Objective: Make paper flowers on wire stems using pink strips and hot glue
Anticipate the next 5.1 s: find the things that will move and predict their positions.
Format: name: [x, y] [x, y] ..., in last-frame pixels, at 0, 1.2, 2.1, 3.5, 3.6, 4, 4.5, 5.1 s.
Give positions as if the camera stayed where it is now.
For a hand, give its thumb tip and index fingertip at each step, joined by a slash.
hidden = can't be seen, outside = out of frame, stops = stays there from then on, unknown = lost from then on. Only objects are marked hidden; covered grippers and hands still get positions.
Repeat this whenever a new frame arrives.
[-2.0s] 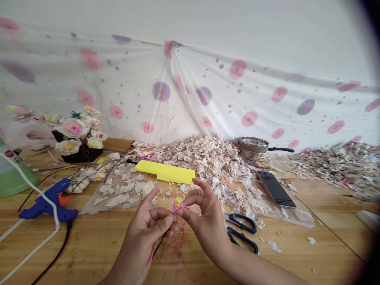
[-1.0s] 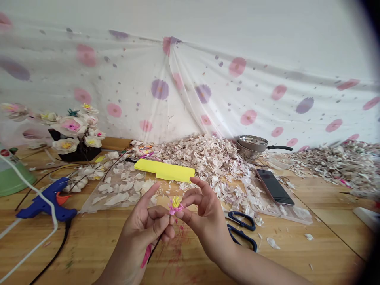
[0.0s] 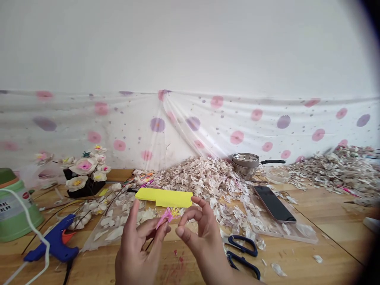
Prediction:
pink and yellow paper flower on wire stem: [166, 217] [173, 225] [172, 223] [175, 223] [175, 223] [173, 229] [146, 231] [137, 224]
left hand: [164, 222]/[135, 199] [161, 243]/[161, 232] [160, 232]/[135, 204] [175, 227]/[160, 208] [176, 226]/[162, 209] [169, 224]/[150, 206] [138, 229]/[119, 213] [130, 226]/[106, 208]
right hand: [177, 225]/[192, 199] [180, 233]/[184, 221] [175, 229]/[184, 202] [177, 224]/[189, 199] [177, 224]/[189, 198] [175, 231]/[188, 197] [149, 235]/[170, 198] [147, 228]/[163, 194]

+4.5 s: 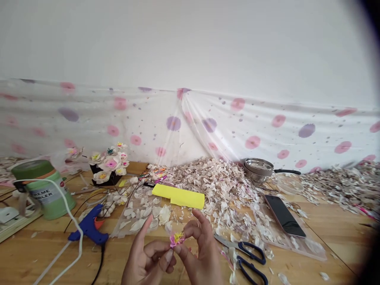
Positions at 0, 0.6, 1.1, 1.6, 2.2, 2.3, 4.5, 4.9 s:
pink and yellow paper flower on wire stem: [175, 241] [167, 232] [166, 231] [166, 228] [172, 231] [173, 230] [13, 251] outside
left hand: [173, 243]/[148, 217] [163, 236]/[137, 212] [162, 234]/[135, 214] [166, 231]/[155, 208] [171, 228]/[153, 205] [172, 228]/[146, 207] [14, 259]/outside outside
right hand: [176, 242]/[195, 212] [174, 235]/[188, 206] [173, 229]/[186, 203] [173, 228]/[190, 201] [177, 229]/[197, 203] [178, 230]/[198, 204] [90, 239]/[95, 218] [88, 236]/[96, 214]

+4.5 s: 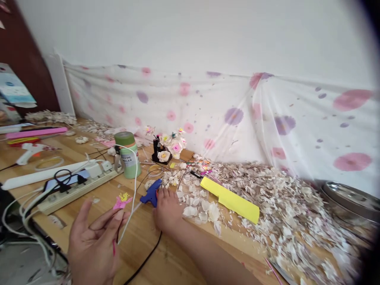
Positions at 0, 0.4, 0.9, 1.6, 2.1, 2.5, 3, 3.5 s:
pink and yellow paper flower on wire stem: [121, 203] [115, 211] [121, 201] [170, 193] [182, 196] [185, 216] [190, 217] [155, 200]
blue hot glue gun: [152, 194] [151, 192] [200, 221] [221, 216] [220, 227] [221, 231] [213, 237] [227, 233]
white petal flower head: hidden hidden [181, 221] [197, 212] [205, 210] [199, 223] [192, 238] [164, 221]
left hand: [123, 211]/[91, 197] [117, 220]/[66, 213] [119, 208]/[77, 195] [172, 201]/[143, 183] [183, 201]/[160, 185] [186, 221]/[155, 200] [186, 225]/[169, 210] [159, 203]/[135, 192]
right hand: [155, 208]/[158, 192] [154, 206]/[159, 188] [193, 231]/[185, 231] [215, 217]/[207, 232] [220, 213]/[212, 224] [219, 228]/[205, 242] [210, 237]/[198, 257] [223, 233]/[206, 245]

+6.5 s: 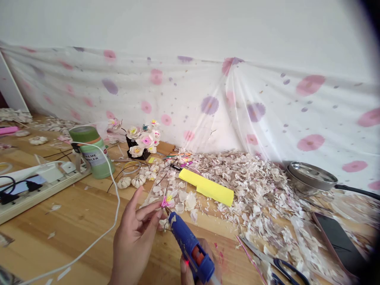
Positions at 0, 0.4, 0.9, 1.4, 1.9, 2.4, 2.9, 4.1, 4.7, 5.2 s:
pink and yellow paper flower on wire stem: [166, 203] [142, 206] [106, 210] [148, 221] [184, 238] [187, 236] [189, 237] [185, 232] [188, 211] [198, 217]
blue hot glue gun: hidden [154, 252] [125, 220] stops

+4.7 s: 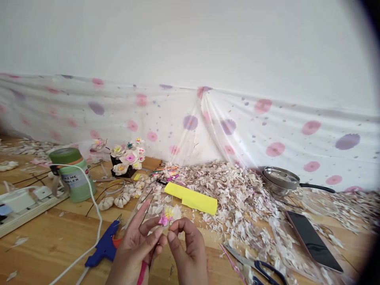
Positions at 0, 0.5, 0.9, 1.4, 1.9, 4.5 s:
pink and yellow paper flower on wire stem: [166, 219] [174, 223] [174, 220] [178, 223] [177, 223] [227, 277]
left hand: [166, 229]/[148, 202] [172, 225]/[148, 202] [171, 227]/[145, 207] [175, 236]/[167, 223] [176, 232]/[148, 210] outside
right hand: [170, 233]/[169, 233] [178, 227]/[174, 232] [177, 227]/[177, 229] [178, 225]/[177, 237] [177, 225]/[175, 238] outside

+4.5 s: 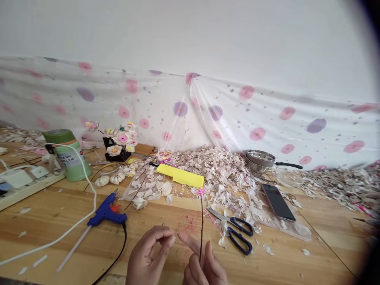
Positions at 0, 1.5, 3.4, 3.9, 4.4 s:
pink and yellow paper flower on wire stem: [202, 214] [199, 198] [157, 205] [117, 206] [54, 208]
left hand: [170, 238]/[170, 234] [172, 209]/[173, 211] [157, 207]/[159, 217] unknown
right hand: [208, 242]/[185, 235] [192, 223]/[186, 224] [162, 256]/[161, 262] [166, 231]/[157, 235] [141, 199]/[140, 203]

